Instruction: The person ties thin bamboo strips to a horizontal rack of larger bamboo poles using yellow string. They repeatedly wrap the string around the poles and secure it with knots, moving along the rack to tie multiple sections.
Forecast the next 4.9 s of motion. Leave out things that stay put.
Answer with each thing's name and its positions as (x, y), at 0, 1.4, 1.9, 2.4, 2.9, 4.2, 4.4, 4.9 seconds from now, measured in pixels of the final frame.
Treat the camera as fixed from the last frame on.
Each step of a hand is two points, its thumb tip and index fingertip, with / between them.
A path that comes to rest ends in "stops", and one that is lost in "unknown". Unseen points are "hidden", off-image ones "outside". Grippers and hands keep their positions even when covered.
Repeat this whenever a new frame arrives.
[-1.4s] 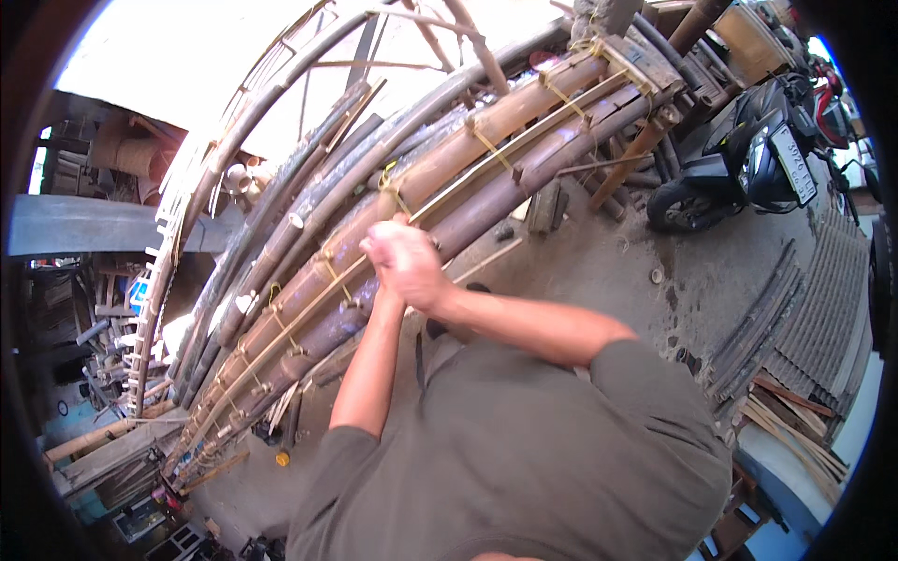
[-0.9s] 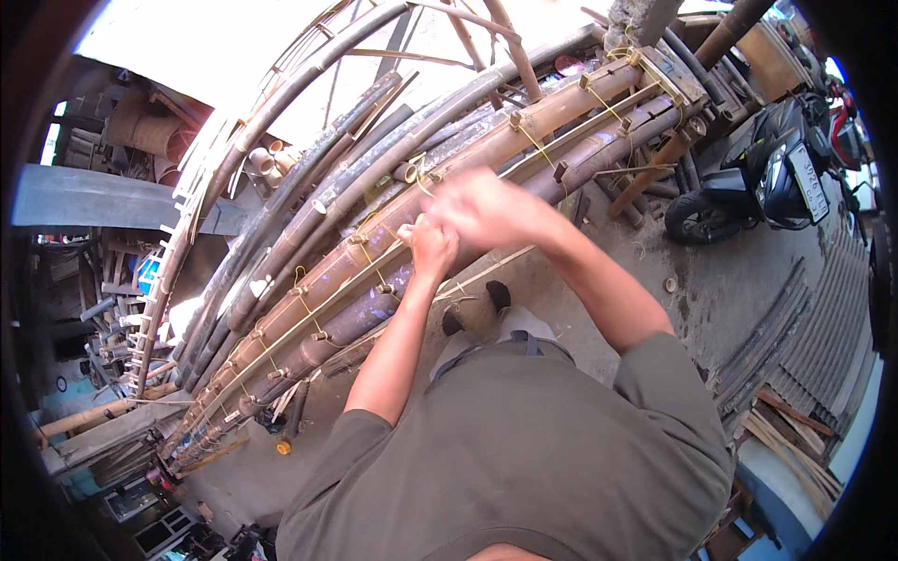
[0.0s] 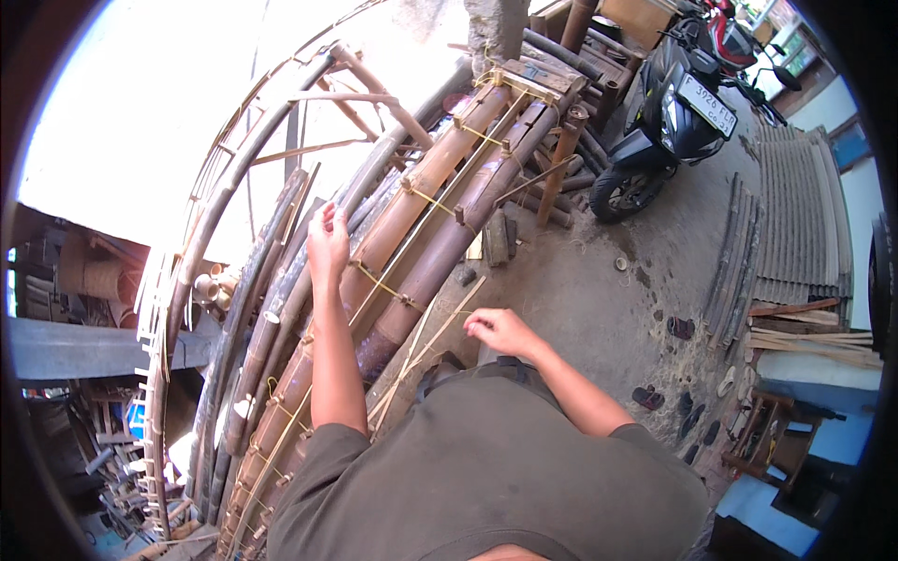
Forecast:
yellow string: (522, 87) (522, 87) (522, 87) (522, 87) (503, 78) (511, 98) (506, 105) (516, 103)
left hand: (342, 212)/(332, 205) (479, 167)/(488, 157) (441, 140)/(432, 130) (460, 142)/(444, 136) (453, 131)/(437, 121) (533, 113)/(535, 116) (532, 114)/(534, 116) (512, 112)/(513, 109)
right hand: (473, 325)/(472, 326) (523, 182)/(532, 179) (461, 126)/(455, 126) (447, 130)/(450, 123) (500, 59)/(500, 51) (563, 93)/(567, 104) (558, 132)/(565, 135) (498, 81)/(482, 85)

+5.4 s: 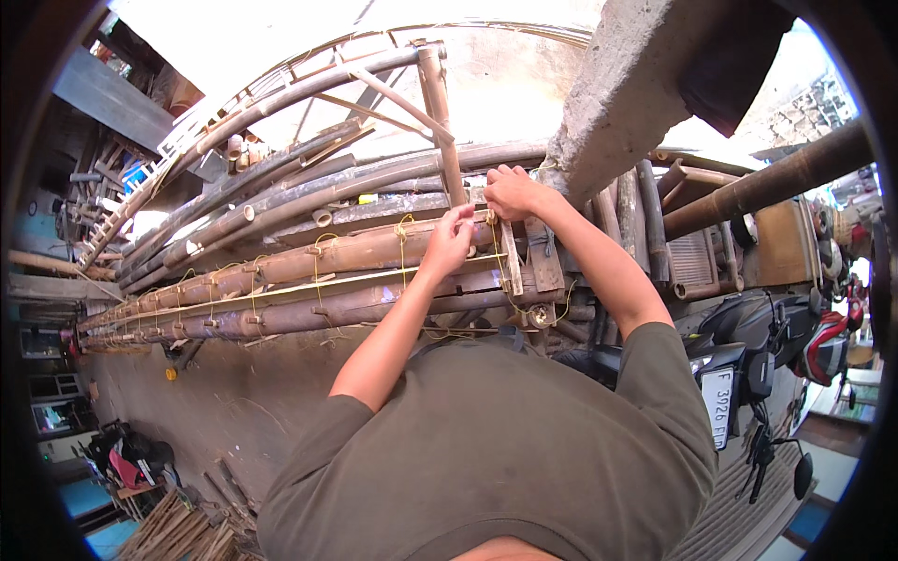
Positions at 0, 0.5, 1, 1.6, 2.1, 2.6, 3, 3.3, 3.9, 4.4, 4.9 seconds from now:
yellow string: (255, 297) (255, 297) (255, 297) (255, 297) (255, 297) (255, 297) (219, 298) (202, 290) (205, 314) (187, 305) (180, 298)
yellow string: (497, 245) (498, 245) (495, 243) (507, 228) (470, 263) stops
left hand: (470, 223)/(475, 210) (492, 222)/(493, 211) (491, 227)/(486, 211) (371, 331)/(374, 316) (245, 401)/(249, 389) (199, 351)/(201, 340) (226, 304)/(226, 293) (228, 300)/(229, 297) (217, 278)/(224, 282) (195, 261)/(201, 251) (195, 300)/(202, 295)
right hand: (493, 205)/(498, 200) (497, 224)/(501, 217) (487, 203)/(494, 199) (473, 159)/(484, 170) (278, 305)/(289, 314) (230, 361)/(241, 367) (245, 323)/(239, 325) (185, 298)/(193, 302) (210, 343)/(221, 352) (187, 344)/(188, 345) (171, 270)/(190, 266)

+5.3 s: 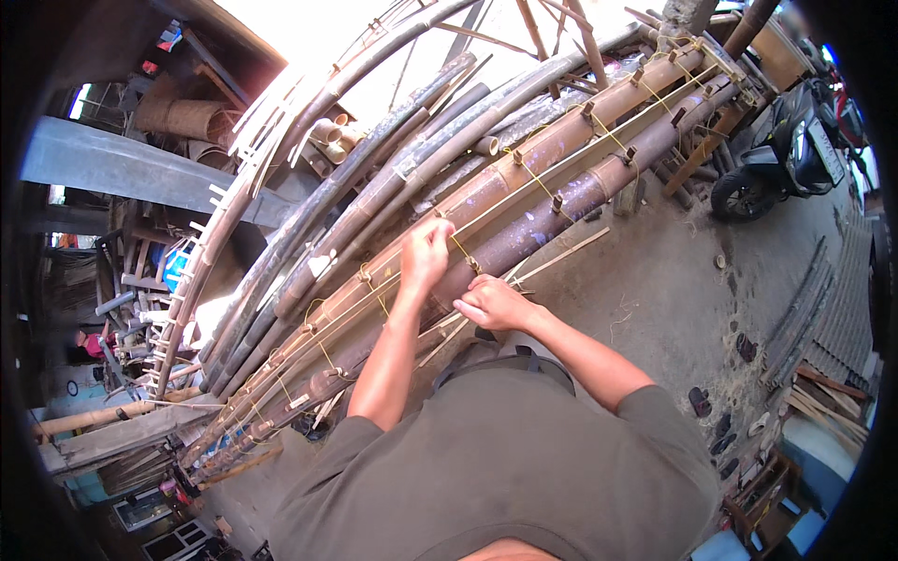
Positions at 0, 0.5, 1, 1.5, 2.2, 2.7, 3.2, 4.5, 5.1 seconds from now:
yellow string: (460, 248) (388, 298) (349, 306) (379, 310) (367, 300) (375, 310) (376, 314) (379, 302) (304, 361)
left hand: (443, 219)/(449, 221) (387, 202)/(386, 197) (385, 286)/(385, 280) (366, 256)/(375, 257) (398, 308)/(412, 301) (402, 310)/(412, 308) (405, 311)/(416, 309) (397, 314)/(405, 306) (301, 359)/(307, 349)
right hand: (460, 309)/(479, 312) (423, 354)/(417, 347) (329, 275)/(357, 266) (392, 357)/(414, 361) (371, 258)/(376, 273) (404, 352)/(413, 362) (411, 364)/(413, 373) (390, 263)/(378, 254) (384, 253)/(392, 249)

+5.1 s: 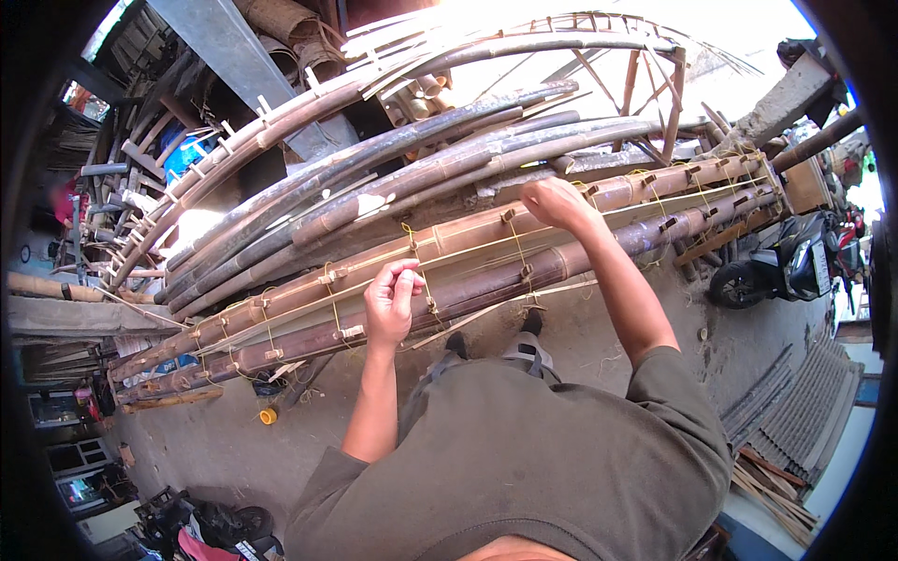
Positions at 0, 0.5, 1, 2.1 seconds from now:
yellow string: (420, 266) (420, 266) (420, 266) (409, 246)
left hand: (407, 272)/(417, 263) (388, 274)/(396, 266) (382, 271)/(391, 263) (420, 273)/(417, 261)
right hand: (525, 204)/(531, 205) (523, 214)/(527, 212) (510, 205)/(512, 202) (371, 290)/(373, 295)

